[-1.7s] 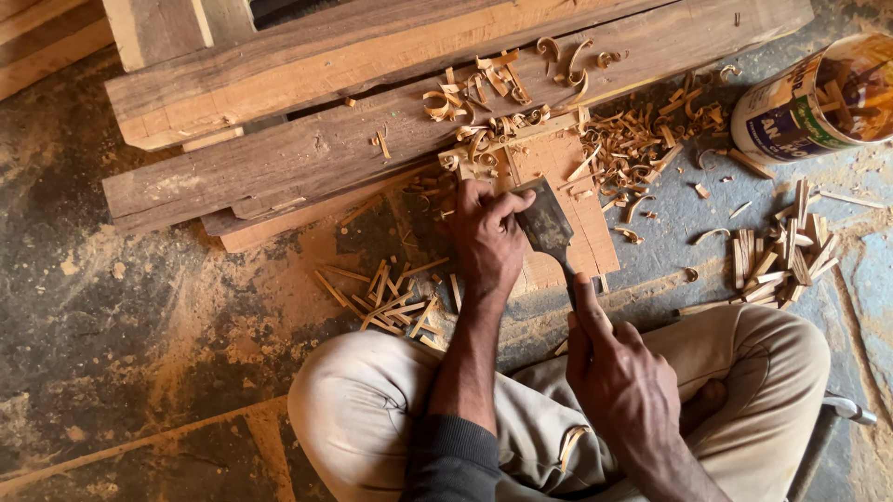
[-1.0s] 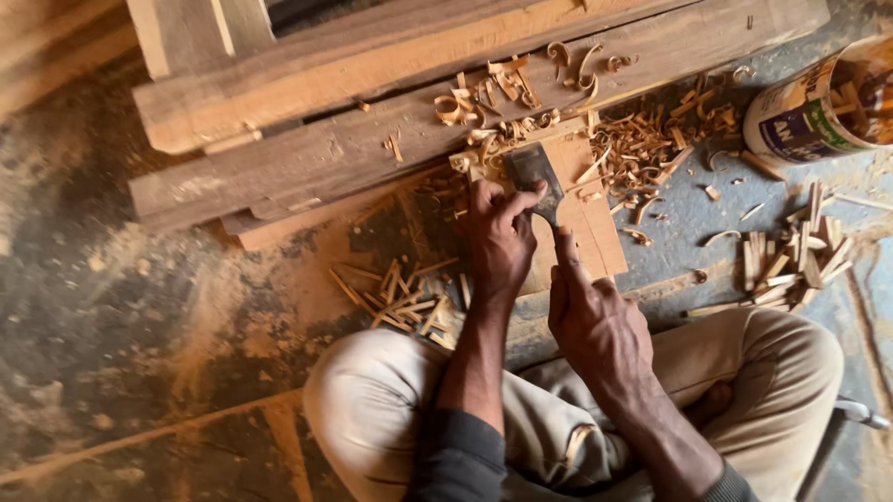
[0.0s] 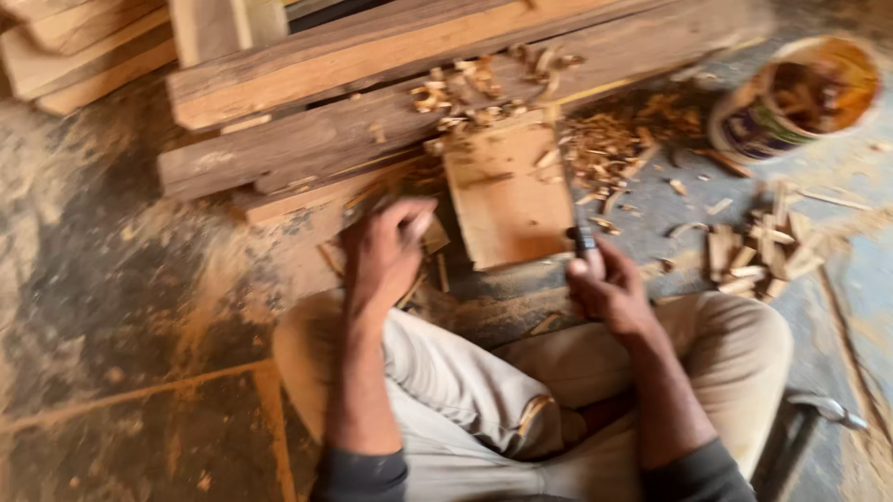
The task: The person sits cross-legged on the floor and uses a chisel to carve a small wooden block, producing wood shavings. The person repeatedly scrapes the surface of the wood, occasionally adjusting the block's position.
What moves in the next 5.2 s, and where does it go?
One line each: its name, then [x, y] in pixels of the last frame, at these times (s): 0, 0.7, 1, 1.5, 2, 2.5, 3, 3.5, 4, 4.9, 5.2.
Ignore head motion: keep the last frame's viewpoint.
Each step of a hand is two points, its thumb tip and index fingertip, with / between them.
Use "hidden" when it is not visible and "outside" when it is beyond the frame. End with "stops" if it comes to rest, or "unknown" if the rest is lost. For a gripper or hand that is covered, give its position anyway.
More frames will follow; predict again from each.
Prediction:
wide chisel with wooden handle: [578, 223] [528, 223] [525, 219] [524, 217] [553, 227] [573, 224] [573, 229] [572, 224] [568, 220] [566, 254] [597, 247]
small wooden peg: hidden hidden hidden hidden [525, 200] [491, 181] [505, 193] [493, 183] [494, 176] [494, 162] [496, 171]
left hand: [418, 221]/[431, 201] [693, 252]/[704, 238] [694, 238]/[699, 239] [691, 243]/[696, 247] [489, 200]/[517, 177] [454, 178]/[486, 147] [504, 204]/[503, 183] [479, 184]/[492, 172] [502, 199]/[491, 175] stops
right hand: [570, 266]/[571, 248] [522, 267]/[537, 236] [515, 271]/[527, 239] [518, 270]/[527, 240] [549, 269]/[550, 238] [567, 270]/[562, 245] [566, 269]/[562, 246] [566, 267]/[562, 241] [576, 270]/[565, 238] [581, 319]/[599, 273] [599, 305]/[621, 266]

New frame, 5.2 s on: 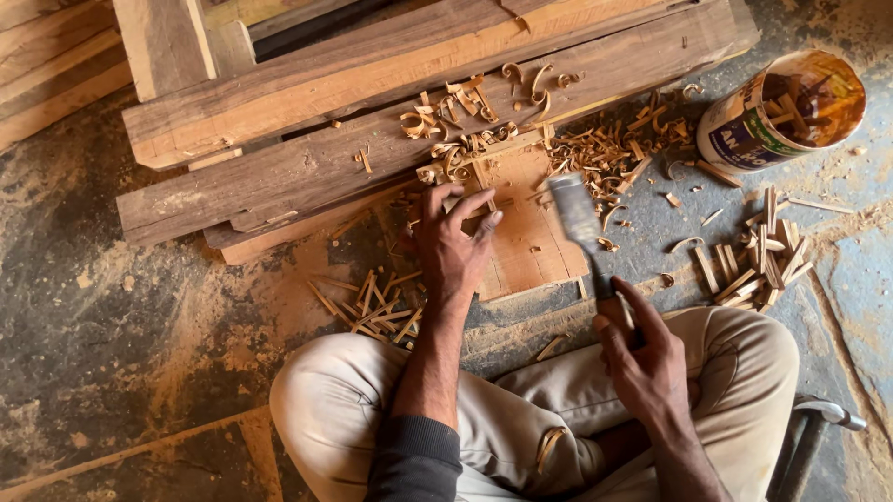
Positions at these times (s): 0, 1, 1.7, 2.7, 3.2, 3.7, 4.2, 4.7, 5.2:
wide chisel with wooden handle: [594, 262] [556, 278] [559, 276] [531, 236] [556, 273] [550, 267] [540, 250] [547, 228] [620, 255]
left hand: [500, 216]/[485, 194] [498, 227]/[490, 200] [502, 213]/[496, 202] [505, 223]/[497, 213] [504, 218]/[495, 227] [505, 223]/[498, 230] [505, 215]/[493, 224] [508, 206]/[480, 191] [496, 199]/[480, 216]
right hand: [601, 323]/[620, 280] [576, 338]/[585, 286] [578, 337]/[572, 277] [536, 293]/[540, 243] [567, 335]/[568, 281] [558, 325]/[563, 274] [539, 296]/[544, 245] [558, 265]/[570, 239] [623, 302]/[616, 278]

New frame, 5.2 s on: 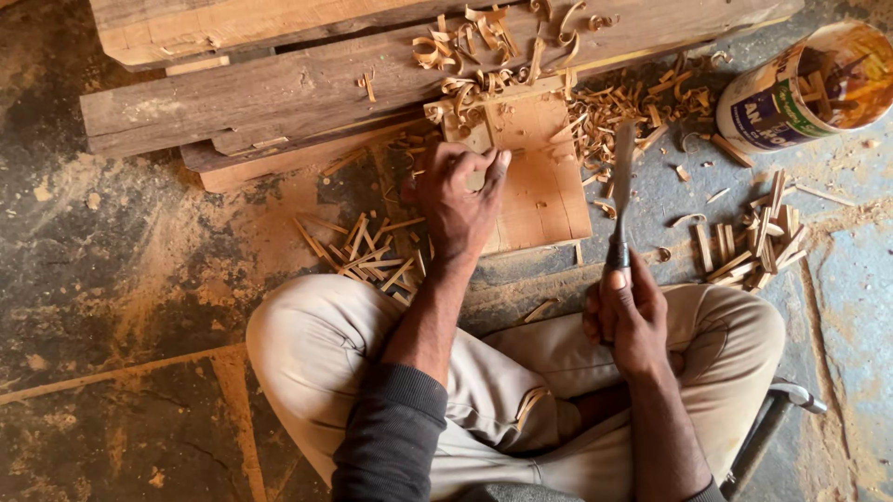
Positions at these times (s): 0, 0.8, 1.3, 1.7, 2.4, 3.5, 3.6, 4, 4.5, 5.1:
wide chisel with wooden handle: [619, 226] [564, 244] [562, 239] [560, 240] [546, 235] [566, 234] [554, 242] [553, 241] [541, 217] [526, 192]
left hand: [501, 155]/[482, 171] [500, 176]/[493, 132] [504, 182]/[501, 137] [504, 181]/[504, 133] [509, 177]/[504, 183] [510, 166]/[490, 137] [518, 177]/[488, 143] [510, 171]/[506, 168] [507, 175]/[512, 169] [504, 176]/[513, 155]
right hand: [617, 274]/[612, 250] [578, 311]/[599, 266] [580, 301]/[592, 254] [578, 304]/[588, 258] [548, 300]/[565, 247] [577, 291]/[598, 247] [568, 300]/[583, 255] [560, 295]/[574, 250] [541, 268]/[557, 226] [521, 234]/[539, 197]

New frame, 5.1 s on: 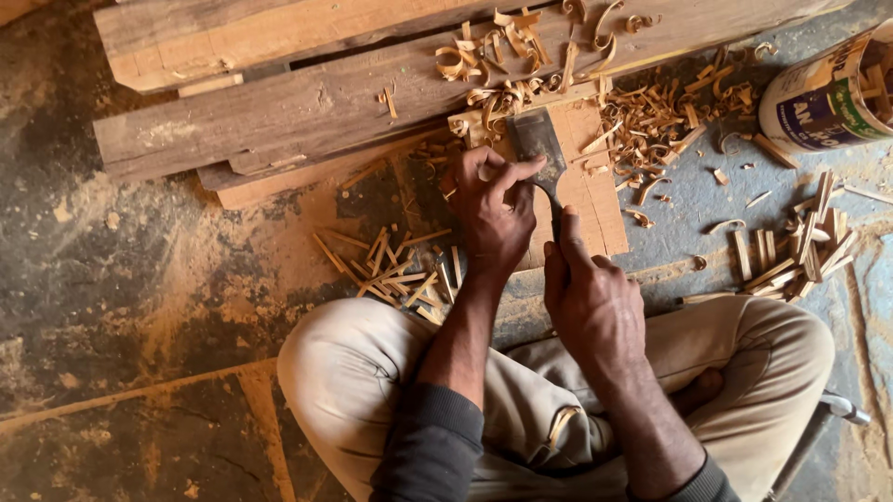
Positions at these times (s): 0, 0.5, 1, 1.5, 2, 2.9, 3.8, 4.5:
wide chisel with wooden handle: [554, 201] [645, 241] [590, 256] [584, 253] [572, 259] [585, 258] [575, 258] [573, 256]
small wooden peg: [517, 133] [517, 133] [520, 135] [519, 136] [519, 139] [524, 149] stops
left hand: [529, 182]/[540, 160] [525, 175]/[519, 160] [527, 185]/[521, 152] [527, 192]/[521, 152] [512, 204]/[526, 175] [528, 186]/[509, 162] [535, 190]/[530, 195] [534, 197]/[534, 181]
right hand: [549, 246]/[568, 206] [647, 296]/[652, 257] [606, 320]/[624, 277] [611, 317]/[620, 267] [583, 328]/[595, 273] [595, 324]/[607, 277] [576, 322]/[590, 271] [580, 320]/[590, 267]

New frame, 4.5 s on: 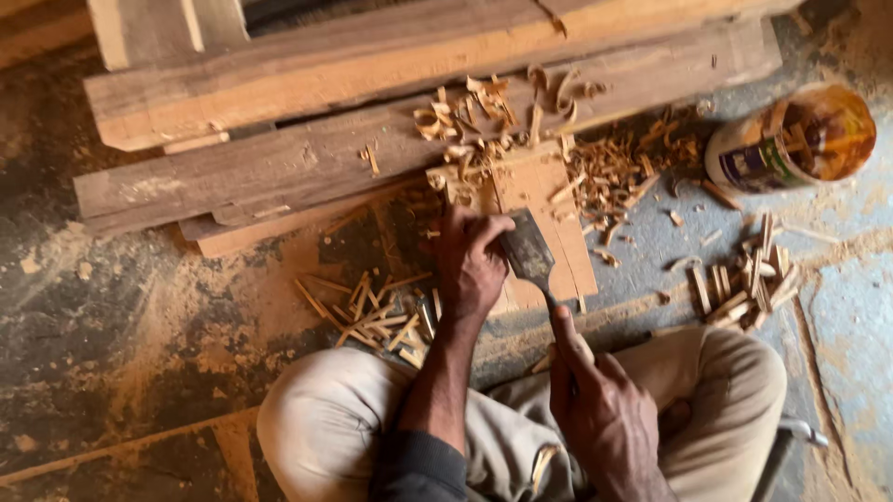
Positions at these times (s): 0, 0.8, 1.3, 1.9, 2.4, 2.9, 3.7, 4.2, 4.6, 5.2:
wide chisel with wooden handle: [547, 294] [536, 273] [531, 246] [616, 270] [602, 258] [606, 264] [603, 267] [587, 298] [564, 288] [552, 291]
small wooden peg: [497, 192] [495, 180] [494, 177] [492, 174] [486, 181] [501, 177] [492, 176] [497, 180] [502, 181] [505, 184]
left hand: [508, 237]/[507, 223] [506, 258]/[511, 210] [500, 233]/[516, 197] [500, 202]/[486, 200] [493, 203]/[477, 218] [504, 206]/[486, 221] [503, 208]/[487, 196] [504, 217]/[492, 183] [501, 228]/[497, 187] [510, 225]/[509, 210]
right hand: [556, 355]/[563, 305] [536, 333]/[546, 283] [528, 292]/[539, 244] [623, 316]/[618, 282] [606, 304]/[604, 270] [608, 307]/[610, 275] [600, 321]/[616, 284] [604, 372]/[620, 318] [582, 351]/[594, 301] [556, 351]/[577, 306]

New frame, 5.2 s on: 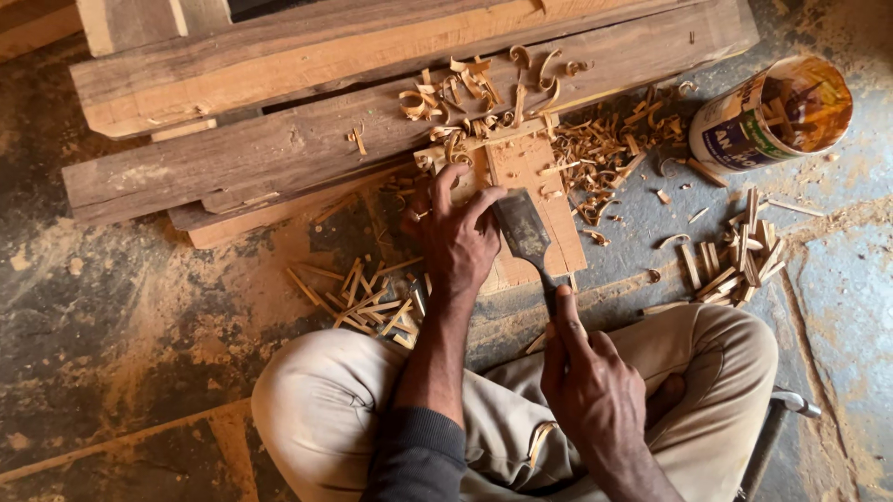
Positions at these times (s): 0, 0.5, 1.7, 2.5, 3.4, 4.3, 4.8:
wide chisel with wooden handle: [543, 272] [532, 241] [533, 225] [597, 225] [611, 209] [680, 210] [659, 210]
bunch of curled wood shavings: [458, 100] [458, 100] [458, 100] [458, 100] [458, 100] [465, 96] [533, 57]
left hand: [500, 211]/[499, 195] [494, 215]/[496, 192] [506, 206]/[482, 166] [409, 190]/[402, 184] [468, 151]/[452, 146] [490, 138]/[474, 115] [554, 52]/[543, 37]
right hand: [549, 331]/[567, 285] [536, 297]/[551, 254] [557, 264]/[563, 243] [596, 277]/[577, 244] [604, 269]/[588, 234] [657, 263]/[644, 225] [644, 268]/[628, 229]

